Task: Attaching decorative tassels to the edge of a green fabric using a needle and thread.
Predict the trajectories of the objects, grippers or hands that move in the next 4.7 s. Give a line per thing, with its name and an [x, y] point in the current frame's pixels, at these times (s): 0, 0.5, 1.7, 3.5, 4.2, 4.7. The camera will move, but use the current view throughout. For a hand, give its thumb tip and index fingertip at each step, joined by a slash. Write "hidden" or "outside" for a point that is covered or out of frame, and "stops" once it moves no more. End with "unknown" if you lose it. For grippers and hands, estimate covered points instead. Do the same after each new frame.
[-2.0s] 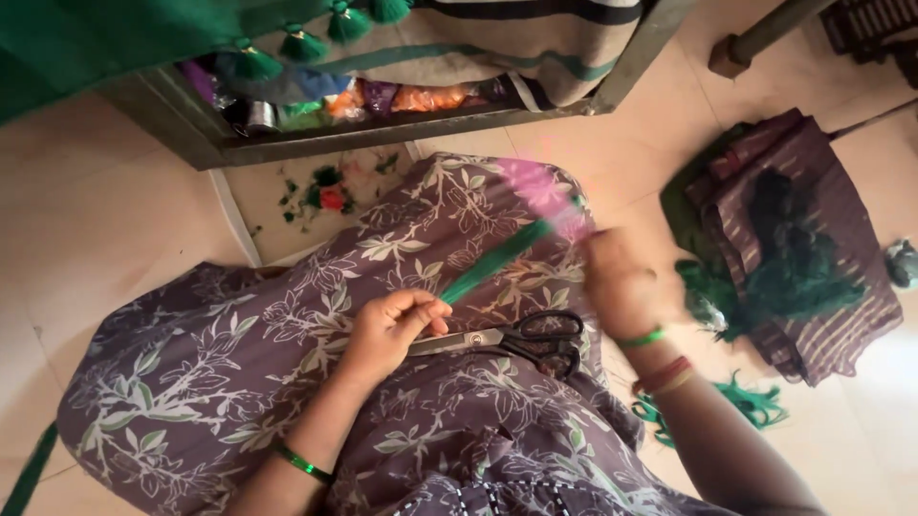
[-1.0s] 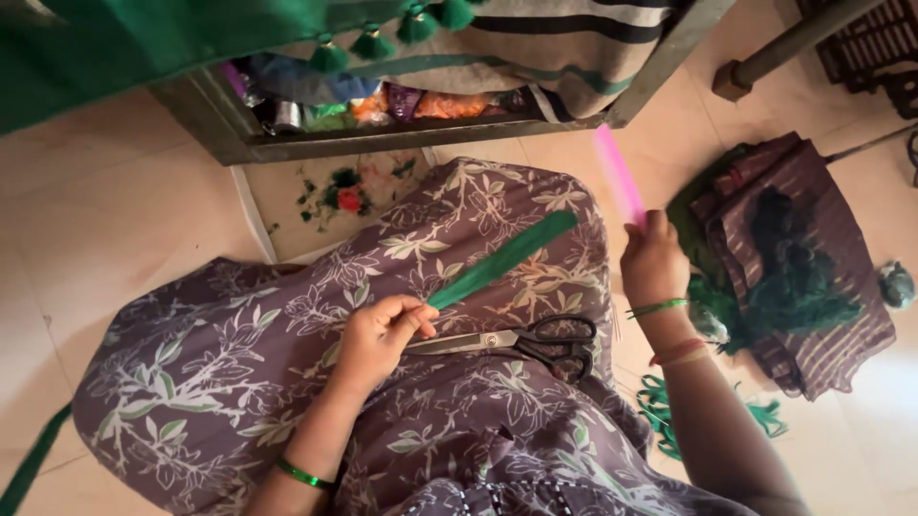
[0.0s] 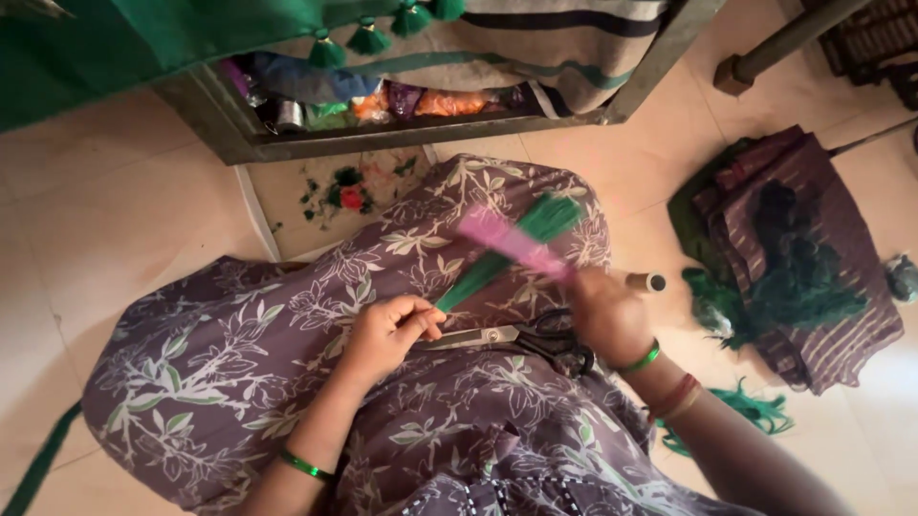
pink comb: [516, 244] [565, 225] [534, 251] [425, 418] stops
green thread bundle: [502, 254] [488, 269] [488, 267] [624, 225] [437, 232] [408, 250]
green fabric with tassels: [158, 40] [158, 40] [158, 40] [158, 40] [158, 40] [97, 20]
left hand: [427, 317]/[436, 318] [419, 317]/[426, 319] [402, 319]/[409, 323] outside [326, 233]/[327, 205] [362, 238]/[381, 232]
right hand: [586, 272]/[589, 261] [613, 284]/[607, 267] [597, 302]/[587, 286] [772, 118]/[756, 113] [432, 214]/[411, 203] [415, 210]/[407, 203]

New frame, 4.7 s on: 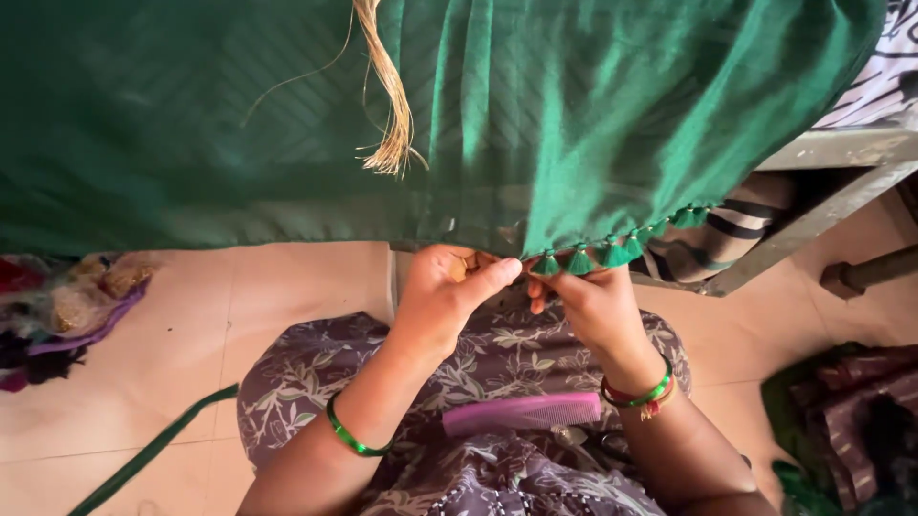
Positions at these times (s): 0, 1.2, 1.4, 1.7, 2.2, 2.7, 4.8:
green thread bundle: [528, 294] [518, 294] [508, 296] [504, 301] [498, 286] [500, 280] [553, 202]
green fabric with tassels: [430, 122] [427, 116] [414, 109] [408, 107] [408, 102] [415, 107] [421, 108]
left hand: [511, 268]/[522, 269] [517, 250]/[533, 269] [529, 232]/[542, 251] [530, 225]/[535, 218] [502, 248]/[514, 272] [506, 240]/[519, 262] [521, 238]/[530, 242]
right hand: [541, 267]/[537, 261] [538, 274]/[535, 277] [533, 277]/[519, 278] [540, 282]/[515, 278] [524, 271]/[529, 262] [543, 238]/[548, 238] unknown

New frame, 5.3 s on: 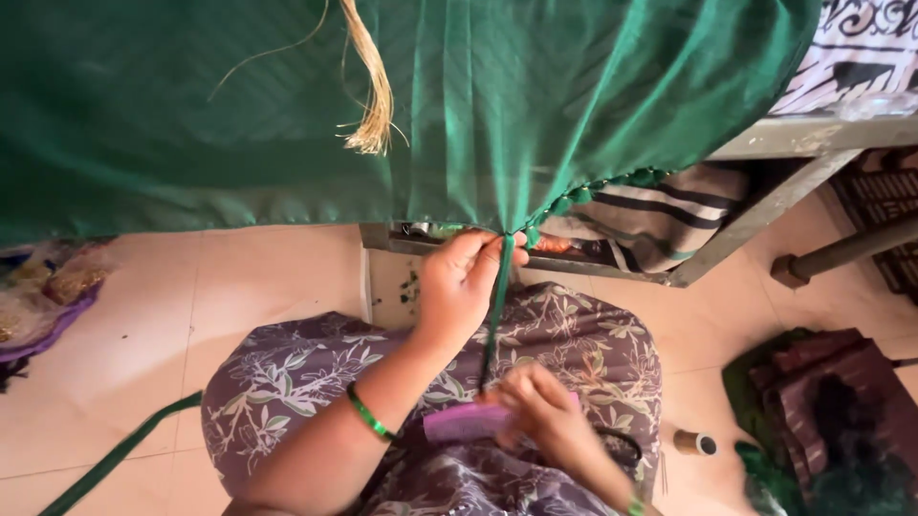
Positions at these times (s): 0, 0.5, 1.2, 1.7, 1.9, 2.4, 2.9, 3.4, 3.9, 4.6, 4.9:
pink comb: [480, 417] [480, 417] [472, 412] [570, 227] [575, 268] [551, 264] [466, 408] stops
green thread bundle: [498, 304] [480, 255] [475, 256] [467, 260] [472, 245] [470, 240] [474, 245] [479, 261] [480, 277] [467, 269] [479, 271]
green fabric with tassels: [409, 112] [380, 105] [533, 191] [386, 146] [388, 129] [376, 102] [383, 93] [363, 93] [362, 90] [358, 96] [384, 103]
left hand: [504, 241]/[515, 239] [476, 254]/[484, 249] [493, 218]/[492, 232] [479, 209]/[473, 231] [481, 209]/[483, 227] [479, 209]/[481, 225] [474, 237]/[487, 242] [473, 227]/[473, 227] [493, 226]/[498, 226] [475, 227]/[484, 231] [460, 216]/[471, 218]
right hand: [528, 384]/[516, 391] [501, 211]/[489, 232] [498, 412]/[491, 396] [568, 243]/[548, 223] [551, 263]/[538, 262] [555, 268]/[529, 249] [502, 320]/[500, 302] [495, 223]/[487, 224] [524, 216]/[534, 211] [497, 276]/[489, 271] [738, 307]/[729, 291]

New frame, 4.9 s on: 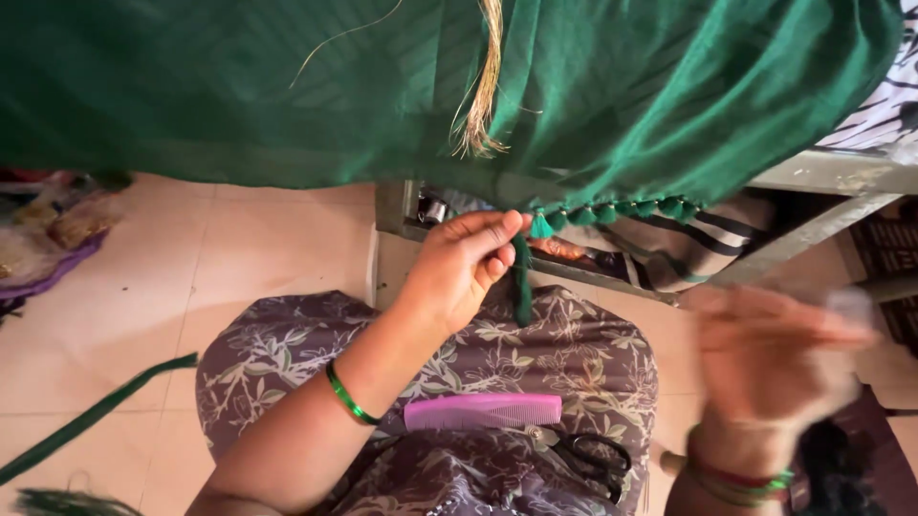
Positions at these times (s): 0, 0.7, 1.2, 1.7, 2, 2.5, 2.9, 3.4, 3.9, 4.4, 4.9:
green thread bundle: [522, 278] [515, 295] [515, 267] [519, 291] [522, 268] [495, 289] [499, 238] [467, 250] [470, 279] [460, 279] [472, 251]
green fabric with tassels: [445, 95] [440, 99] [438, 97] [428, 92] [432, 99] [429, 93] [398, 70] [395, 84] [412, 85] [396, 62] [391, 59]
left hand: [509, 220]/[519, 223] [521, 233]/[532, 234] [520, 229]/[533, 234] [523, 239]/[535, 241] [525, 231]/[538, 239] [527, 245]/[523, 255] [501, 239]/[503, 235] [492, 236]/[487, 229] [486, 241]/[489, 232] [487, 238]/[489, 230] [488, 238]/[483, 227]
right hand: [815, 350]/[812, 334] [535, 305]/[526, 253] [909, 369]/[880, 371] [515, 318]/[498, 255] [538, 333]/[535, 268] [577, 259]/[570, 250] [493, 218]/[479, 207] [490, 211]/[484, 194] [546, 261]/[523, 251] [541, 259]/[520, 249] [492, 227]/[477, 210]

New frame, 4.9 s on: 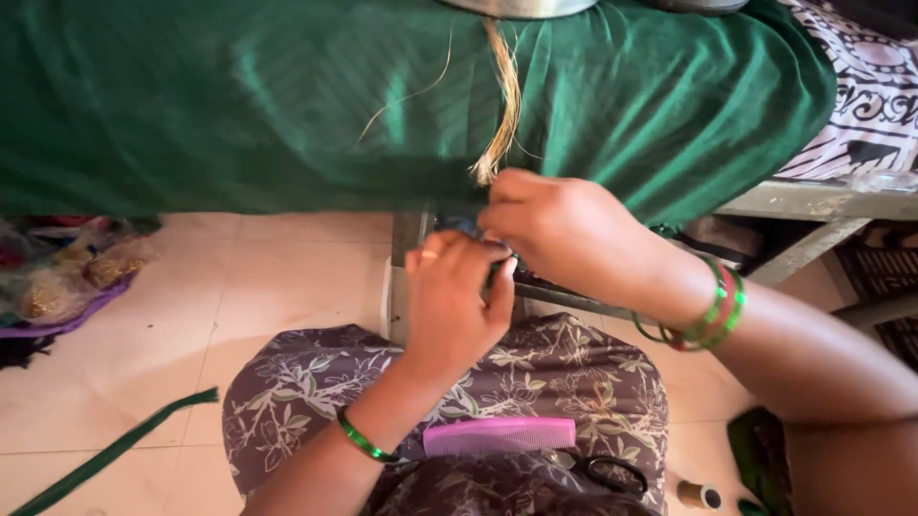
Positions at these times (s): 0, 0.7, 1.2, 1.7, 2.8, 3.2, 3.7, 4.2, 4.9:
green thread bundle: [492, 275] [478, 279] [498, 306] [546, 297] stops
green fabric with tassels: [416, 107] [439, 123] [422, 121] [494, 135] stops
single gold thread strand: hidden hidden hidden [518, 270] hidden hidden hidden [553, 285] [555, 272]
left hand: [507, 264]/[502, 253] [511, 270]/[505, 265] [511, 268]/[508, 258] [499, 252]/[499, 256] [545, 270]/[549, 256] [548, 253]/[547, 250] [539, 277]/[536, 277] [542, 298]/[540, 294] [542, 281]/[565, 252]
right hand: [512, 252]/[499, 237] [527, 256]/[510, 247] [535, 253]/[534, 246] [533, 255]/[530, 259] [583, 294]/[568, 263] [574, 240]/[583, 204] [560, 274]/[555, 258] [572, 280]/[573, 269] [568, 287]/[568, 283]

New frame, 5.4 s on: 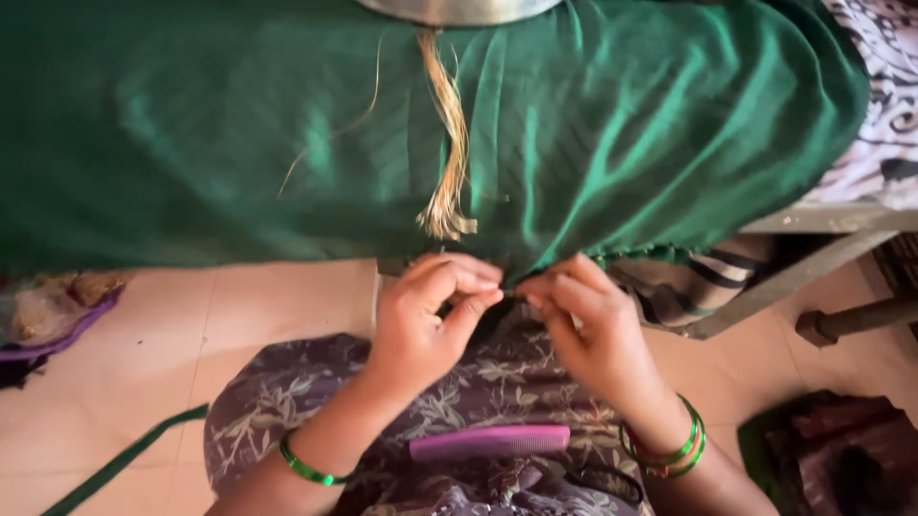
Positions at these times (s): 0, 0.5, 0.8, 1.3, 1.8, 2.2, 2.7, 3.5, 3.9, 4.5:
green thread bundle: [495, 312] [520, 281] [521, 290] [480, 330] [486, 360] stops
single gold thread strand: [511, 294] [547, 271] [548, 295] [494, 287] [509, 301] [524, 308] [501, 297] [511, 299] hidden hidden
left hand: [495, 292]/[484, 287] [514, 293]/[502, 288] [532, 308]/[529, 291] [487, 296]/[486, 291] [499, 308]/[494, 302] [508, 313]/[501, 306] [475, 281]/[463, 292] [498, 289]/[499, 286] [497, 308]/[498, 302] [480, 304]/[471, 302]
right hand: [544, 304]/[530, 290] [556, 297]/[546, 279] [555, 316]/[552, 303] [509, 293]/[515, 262] [535, 303]/[522, 292] [540, 309]/[538, 306] [532, 294]/[541, 296] [523, 334]/[512, 323] [533, 302]/[518, 294] [511, 304]/[484, 287]

